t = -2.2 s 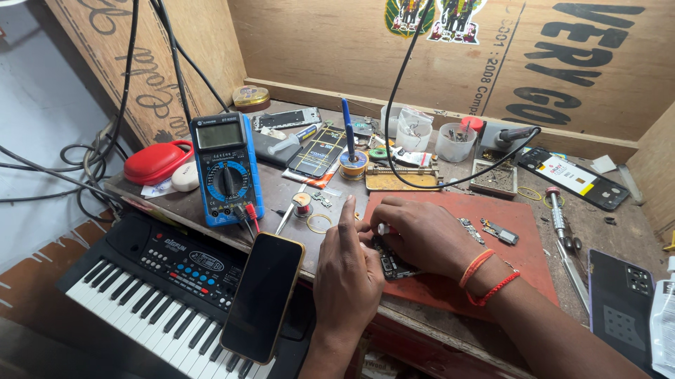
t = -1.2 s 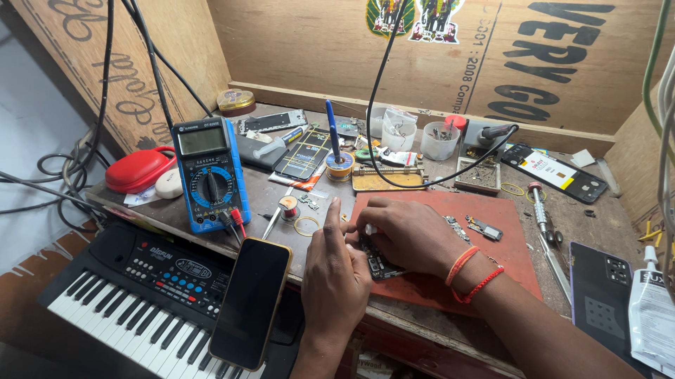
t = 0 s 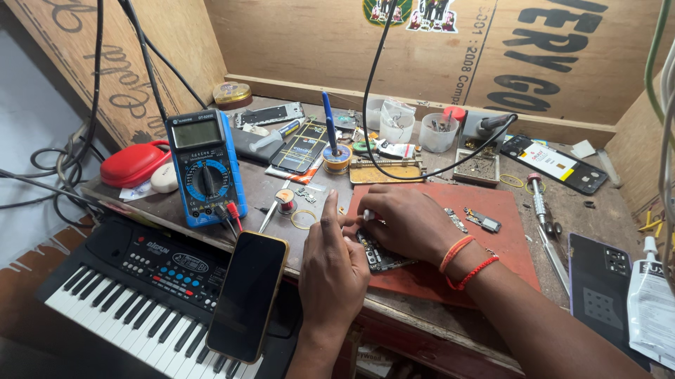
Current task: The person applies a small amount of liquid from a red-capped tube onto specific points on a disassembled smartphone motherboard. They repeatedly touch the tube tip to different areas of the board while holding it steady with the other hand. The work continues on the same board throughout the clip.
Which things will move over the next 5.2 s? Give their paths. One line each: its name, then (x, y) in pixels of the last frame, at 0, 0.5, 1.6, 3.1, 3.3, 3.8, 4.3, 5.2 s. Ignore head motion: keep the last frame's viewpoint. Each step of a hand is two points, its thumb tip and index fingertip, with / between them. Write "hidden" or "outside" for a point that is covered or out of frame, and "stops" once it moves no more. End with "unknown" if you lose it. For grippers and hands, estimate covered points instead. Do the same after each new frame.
left hand: (347, 239)/(332, 191) (344, 238)/(330, 191) (354, 225)/(341, 226) (356, 227)/(347, 224) stops
right hand: (367, 225)/(369, 217) (362, 221)/(367, 215) (356, 215)/(356, 211) (360, 227)/(361, 226) (361, 226)/(362, 225) (362, 222)/(365, 228) (367, 229)/(367, 228) (364, 227)/(367, 227)

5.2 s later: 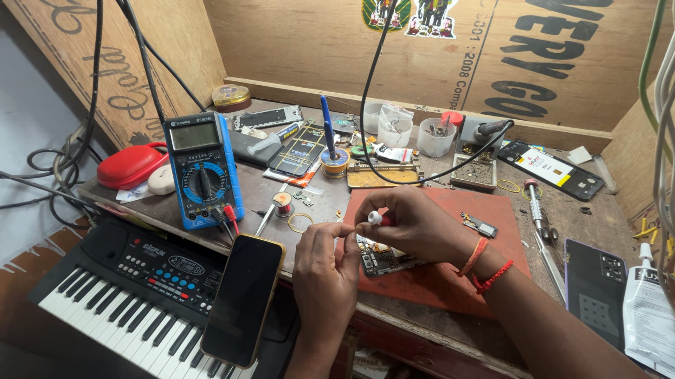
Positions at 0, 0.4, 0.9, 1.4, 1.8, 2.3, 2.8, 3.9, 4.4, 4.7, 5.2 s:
small red tube-like tool with white cap: (379, 219) (374, 217) (366, 225) (368, 222) (379, 215) (382, 223) (383, 215) stops
left hand: (355, 234)/(347, 231) (350, 230)/(345, 228) (345, 233)/(337, 207) (344, 235)/(335, 207) (350, 236)/(352, 228) (352, 228)/(350, 226) (356, 225)/(350, 226) (349, 228)/(353, 223) (348, 227)/(358, 221) (354, 227)/(352, 224) (352, 225)/(356, 227)
right hand: (361, 231)/(365, 230) (370, 229)/(373, 221) (370, 230)/(364, 227) (374, 232)/(369, 223) (381, 224)/(380, 216) (389, 229)/(378, 222) (380, 222)/(375, 214) stops

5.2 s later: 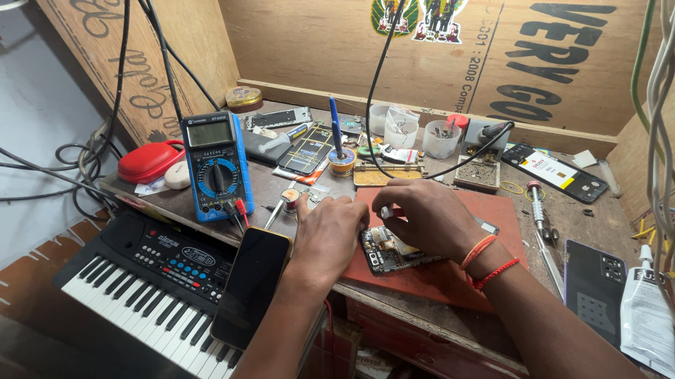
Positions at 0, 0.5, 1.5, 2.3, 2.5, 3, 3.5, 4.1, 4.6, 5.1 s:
small red tube-like tool with white cap: (389, 213) (390, 212) (390, 212) (391, 212) (389, 213) (385, 226) stops
right hand: (387, 221)/(381, 213) (387, 221)/(381, 213) (387, 219)/(383, 212) (390, 219)/(385, 213) (384, 218)/(378, 206) (369, 229)/(364, 221) (379, 228)/(369, 220) (374, 222)/(376, 212) (370, 228)/(368, 217) (372, 229)/(367, 218)

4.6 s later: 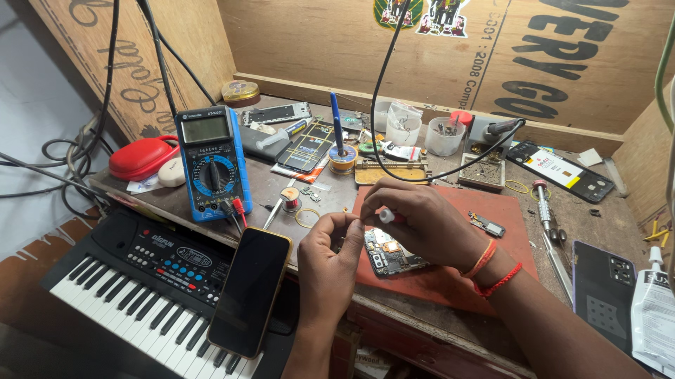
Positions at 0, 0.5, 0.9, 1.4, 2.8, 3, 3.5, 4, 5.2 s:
left hand: (361, 221)/(364, 226) (361, 222)/(363, 224) (363, 221)/(365, 226) (345, 223)/(343, 206) (358, 234)/(341, 194) (360, 232)/(341, 194) (367, 236)/(342, 195) (367, 236)/(344, 196) (359, 233)/(341, 195)
right hand: (372, 228)/(370, 216) (374, 228)/(369, 217) (376, 229)/(376, 217) (389, 229)/(384, 220) (374, 224)/(377, 217) (375, 224)/(374, 219) (378, 234)/(375, 228) (376, 233)/(374, 227) (391, 218)/(384, 207)

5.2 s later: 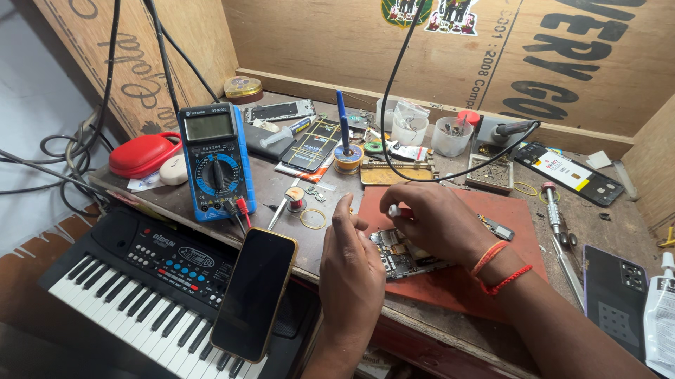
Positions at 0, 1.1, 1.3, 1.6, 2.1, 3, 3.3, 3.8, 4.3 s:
small red tube-like tool with white cap: (398, 212) (384, 221) (383, 223) (381, 223) (389, 213) stops
left hand: (363, 233)/(346, 195) (367, 239)/(349, 196) (366, 237)/(348, 195) (364, 235)/(349, 195) (373, 234)/(349, 196) (377, 233)/(348, 194) stops
right hand: (395, 219)/(389, 207) (388, 225)/(383, 223) (389, 226)/(383, 224) (386, 226)/(382, 224) (386, 224)/(383, 212) stops

